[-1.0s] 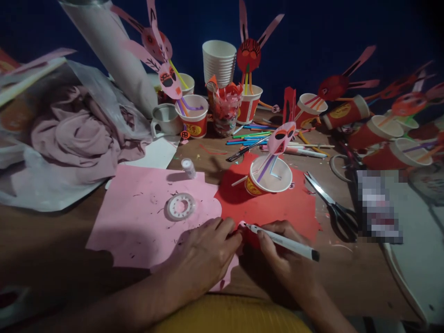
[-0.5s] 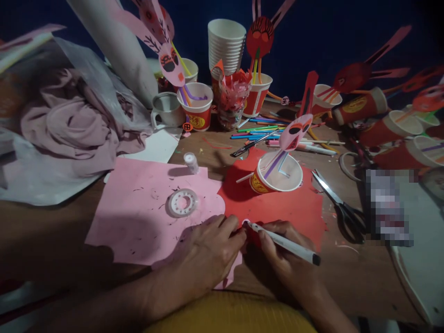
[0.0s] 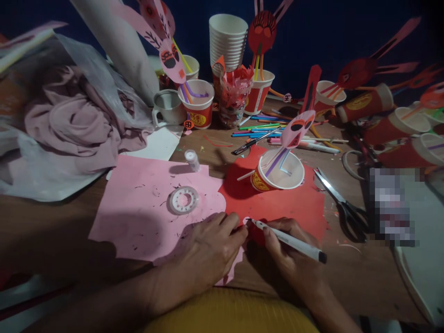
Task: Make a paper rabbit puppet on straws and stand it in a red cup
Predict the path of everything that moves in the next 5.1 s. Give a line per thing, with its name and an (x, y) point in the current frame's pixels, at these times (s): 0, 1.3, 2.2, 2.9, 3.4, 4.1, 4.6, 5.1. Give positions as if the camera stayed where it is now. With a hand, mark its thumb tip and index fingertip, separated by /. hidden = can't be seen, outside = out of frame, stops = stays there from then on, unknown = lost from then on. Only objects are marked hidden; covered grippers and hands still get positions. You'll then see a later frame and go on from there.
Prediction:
white marker pen: (290, 241) (289, 242) (287, 246) (291, 243) (289, 245) (310, 244) (312, 278) (317, 236)
left hand: (235, 240)/(244, 235) (235, 238)/(245, 232) (237, 241)/(243, 236) (237, 240)/(243, 236) (237, 239)/(242, 237) (234, 231)/(239, 232) (241, 221)/(239, 224) (242, 222)/(247, 220)
right hand: (267, 227)/(266, 231) (267, 229)/(267, 235) (265, 232)/(264, 240) (267, 229)/(266, 233) (266, 230)/(265, 237) (286, 228)/(279, 220) (299, 265)/(287, 255) (329, 243)/(302, 220)

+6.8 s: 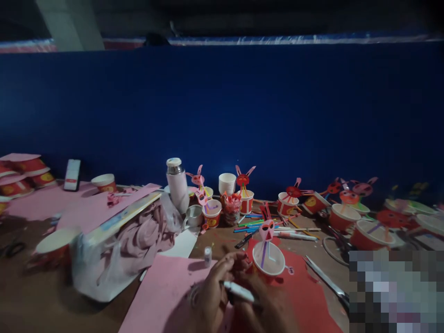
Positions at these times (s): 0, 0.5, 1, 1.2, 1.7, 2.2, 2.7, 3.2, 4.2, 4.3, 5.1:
white marker pen: (240, 291) (236, 302) (260, 290) (256, 284) (256, 284) (263, 280) (262, 278) (249, 284) (250, 284) (249, 286) (241, 312)
black marker cap: hidden hidden hidden (239, 277) (228, 268) (247, 285) (236, 272) (226, 261) (234, 269) (232, 269) (224, 295)
right hand: (245, 298)/(236, 280) (240, 313)/(234, 303) (249, 299)/(239, 283) (256, 292)/(249, 282) (261, 292)/(254, 289) (254, 290)/(252, 290) (260, 288)/(254, 292) (254, 292)/(250, 304) (252, 291)/(255, 316) (251, 293)/(251, 313) (244, 319)/outside

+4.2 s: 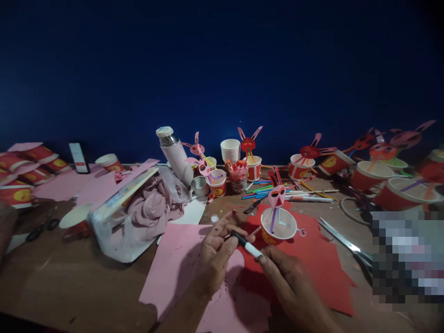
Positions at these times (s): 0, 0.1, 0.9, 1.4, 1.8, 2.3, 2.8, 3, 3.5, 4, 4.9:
white marker pen: (257, 253) (255, 255) (249, 273) (260, 275) (285, 298) stops
black marker cap: (239, 238) (237, 239) (232, 257) (241, 269) (261, 292) stops
small pink paper paw: hidden hidden hidden hidden (249, 253) (260, 259) (261, 259) (261, 261) (263, 271) (265, 271) (246, 239)
left hand: (238, 236)/(234, 214) (236, 237)/(235, 213) (232, 228)/(242, 218) (222, 236)/(227, 226) (244, 254)/(248, 252) (254, 260)/(260, 260) (258, 261)/(259, 259) (256, 260)/(258, 265) (257, 271)/(263, 278) (257, 265)/(265, 266) (250, 243)/(259, 238)
right hand: (259, 256)/(263, 276) (258, 258)/(259, 273) (252, 278)/(252, 292) (267, 279)/(265, 287) (286, 279)/(280, 277) (268, 267)/(266, 272) (266, 261)/(268, 270) (268, 263)/(268, 269) (270, 270)/(271, 283) (272, 267)/(274, 280) (261, 243)/(257, 248)

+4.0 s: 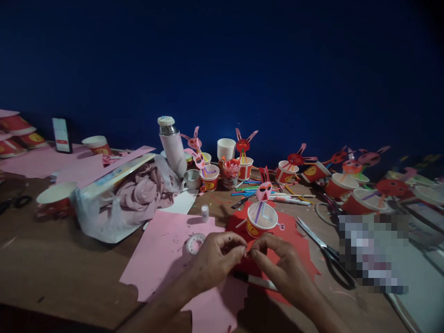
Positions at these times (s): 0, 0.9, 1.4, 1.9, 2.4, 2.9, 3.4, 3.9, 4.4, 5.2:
small pink paper paw: (248, 253) (232, 229) hidden hidden hidden hidden hidden hidden (237, 234) (239, 233)
left hand: (241, 248)/(248, 249) (235, 233)/(244, 229) (231, 237)/(243, 232) (230, 242)/(244, 236) (232, 242)/(244, 239) (232, 242)/(242, 239) (237, 239)/(240, 238) (241, 238)/(241, 234) (237, 237)/(240, 232) (237, 237)/(240, 233)
right hand: (254, 249)/(254, 261) (247, 230)/(242, 234) (239, 227)/(238, 230) (241, 230)/(240, 232) (240, 231)/(240, 232) (240, 230)/(237, 229) (249, 243)/(239, 237) (251, 253)/(242, 241) (268, 244)/(280, 209) (277, 227)/(287, 208)

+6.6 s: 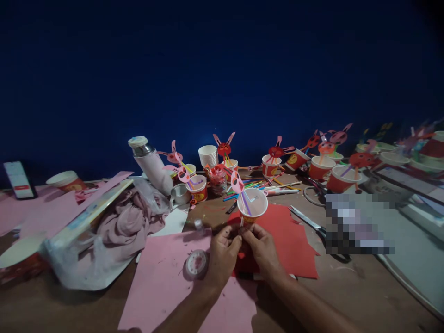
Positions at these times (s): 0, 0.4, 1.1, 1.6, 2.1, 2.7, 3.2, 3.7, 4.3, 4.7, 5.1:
left hand: (243, 235)/(244, 229) (242, 229)/(240, 224) (241, 233)/(239, 226) (237, 235)/(238, 225) (239, 235)/(239, 225) (239, 233)/(235, 223) (243, 234)/(237, 225) (242, 236)/(237, 223) (242, 236)/(238, 221) (242, 239)/(233, 217) (236, 241)/(229, 214)
right hand: (240, 227)/(241, 233) (241, 226)/(239, 233) (254, 217)/(260, 186) (254, 213)/(258, 186) (256, 214)/(259, 186) (260, 216)/(261, 193) (261, 216)/(263, 193) (261, 219)/(261, 196) (262, 222)/(263, 197) (241, 230)/(239, 236) (239, 226)/(243, 233)

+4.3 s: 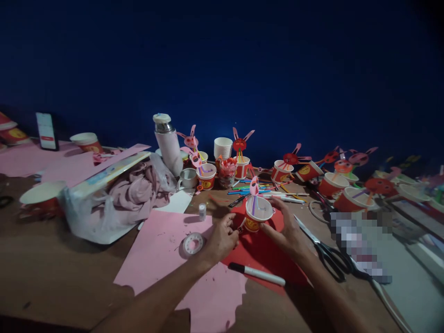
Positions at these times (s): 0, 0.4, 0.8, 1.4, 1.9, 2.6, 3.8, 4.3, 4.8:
red cup with pink rabbit puppet: (257, 214) (259, 210) (259, 211) (265, 214) (268, 215) (271, 212) (264, 212) (263, 216) (251, 193)
left hand: (242, 231)/(240, 217) (242, 234)/(237, 211) (235, 234)/(234, 207) (238, 234)/(240, 215) (239, 230)/(240, 236) (237, 230)/(238, 235) (241, 224)/(242, 226) (238, 230)/(240, 229) (226, 208)/(230, 207)
right hand: (265, 222)/(272, 199) (244, 225)/(240, 230) (242, 221)/(244, 228) (243, 224)/(244, 228) (245, 223)/(244, 227) (248, 223)/(247, 227) (249, 237)/(236, 235) (276, 226)/(273, 219) (267, 201)/(262, 198)

